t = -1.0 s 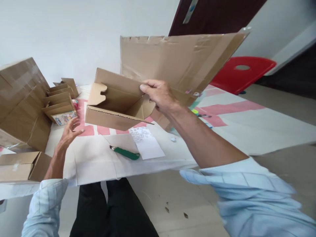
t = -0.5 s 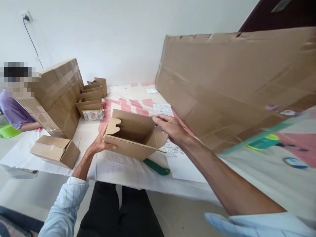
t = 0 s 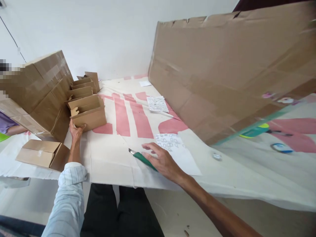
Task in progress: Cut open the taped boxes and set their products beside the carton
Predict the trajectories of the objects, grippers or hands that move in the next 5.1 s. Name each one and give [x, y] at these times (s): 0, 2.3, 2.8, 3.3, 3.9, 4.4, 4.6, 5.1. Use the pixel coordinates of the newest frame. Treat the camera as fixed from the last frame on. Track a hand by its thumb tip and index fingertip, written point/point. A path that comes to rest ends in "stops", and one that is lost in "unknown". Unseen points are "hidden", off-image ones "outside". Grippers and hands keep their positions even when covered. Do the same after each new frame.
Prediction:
small cardboard box: [89, 113] [81, 115] stops
small cardboard box: [43, 155] [43, 155] hidden hidden [106, 167] [119, 165] [116, 164] [104, 168]
green utility knife: [143, 159] [144, 156] [144, 155] [145, 155] [148, 165] [162, 173] [157, 175] [124, 196]
right hand: [142, 152]/[141, 148] [148, 162]/[145, 157] [148, 160]/[145, 155] [148, 160]/[145, 155] [149, 168]/[147, 162] [152, 170]/[151, 164] [150, 168]/[150, 162] [98, 166]/[93, 165]

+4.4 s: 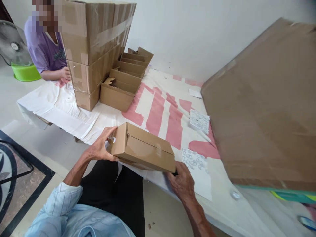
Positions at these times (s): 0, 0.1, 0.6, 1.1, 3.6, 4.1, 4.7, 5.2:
small cardboard box: [142, 149] [142, 147] [145, 145] [141, 149] hidden hidden [123, 134] [130, 137]
green utility knife: [175, 173] [173, 170] [167, 159] stops
small white sticker: [114, 140] [114, 140] [114, 140] [137, 141] [203, 162] [203, 161] hidden hidden
left hand: [119, 163]/[118, 127] [122, 163]/[120, 126] [139, 171]/[133, 128] [145, 170]/[140, 128] unknown
right hand: [167, 167]/[167, 162] [168, 165]/[168, 160] [164, 141]/[155, 138] [138, 139]/[142, 143] [203, 163]/[200, 164] [202, 163]/[201, 162] [201, 165]/[195, 164] [188, 165]/[185, 163]

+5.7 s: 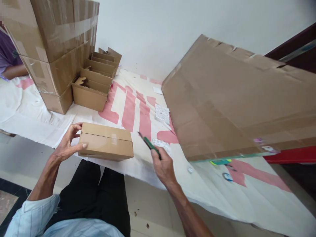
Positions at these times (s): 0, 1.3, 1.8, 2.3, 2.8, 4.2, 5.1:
small cardboard box: [106, 142] [106, 144] [108, 142] [111, 143] [112, 139] [116, 146] [119, 155]
green utility knife: [150, 145] [128, 136] [123, 133] [135, 144] [144, 154] hidden [153, 171]
yellow snack box: hidden hidden hidden hidden hidden [117, 146] [116, 153]
left hand: [87, 145]/[81, 132] [88, 145]/[83, 133] [88, 148]/[81, 132] [91, 149]/[86, 132] [92, 148]/[90, 122] [99, 150]/[93, 121] [99, 165]/[98, 125]
right hand: [152, 151]/[148, 149] [127, 136]/[128, 140] [125, 133]/[133, 137] unknown

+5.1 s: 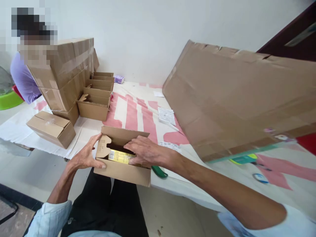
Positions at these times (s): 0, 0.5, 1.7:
small cardboard box: [123, 158] [123, 156] [124, 125]
yellow snack box: [121, 157] [122, 151] [133, 156]
left hand: [106, 168]/[103, 133] [106, 167]/[104, 132] [121, 156]/[114, 138]
right hand: [128, 158]/[126, 154] [129, 156]/[126, 150] [148, 136]/[142, 113]

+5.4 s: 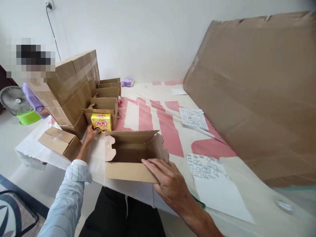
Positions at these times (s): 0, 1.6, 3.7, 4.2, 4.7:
small cardboard box: [134, 156] [97, 129] [105, 107] stops
green utility knife: [198, 202] [167, 176] [170, 176] [170, 177] [168, 173]
left hand: [102, 130]/[97, 125] [103, 143]/[96, 146] unknown
right hand: [160, 178]/[140, 160] [166, 182]/[165, 173] [172, 183]/[170, 173] [171, 183]/[168, 174] [172, 180]/[167, 171]

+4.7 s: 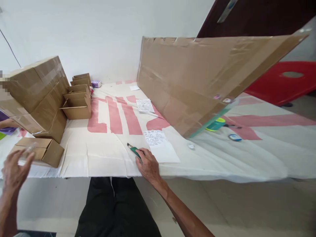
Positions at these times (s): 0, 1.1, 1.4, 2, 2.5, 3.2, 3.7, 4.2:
small cardboard box: [39, 152] [88, 154] [100, 154] [110, 156] [108, 155] [109, 159] [109, 159] [112, 152]
green utility knife: [135, 151] [137, 156] [135, 155] [133, 162] [131, 171] stops
small white sticker: hidden hidden hidden hidden [91, 157] [105, 153] [105, 153] [97, 145]
left hand: [33, 152]/[27, 148] [73, 167]/[68, 144] [84, 173]/[77, 145] [90, 178]/[83, 149] [99, 179]/[88, 146] [111, 176]/[99, 143] stops
right hand: [138, 156]/[134, 150] [140, 160]/[137, 154] [139, 159]/[135, 154] [127, 153]/[128, 147] [126, 144]/[126, 139] [102, 148]/[104, 151] [100, 147]/[103, 153] [93, 143]/[98, 149]

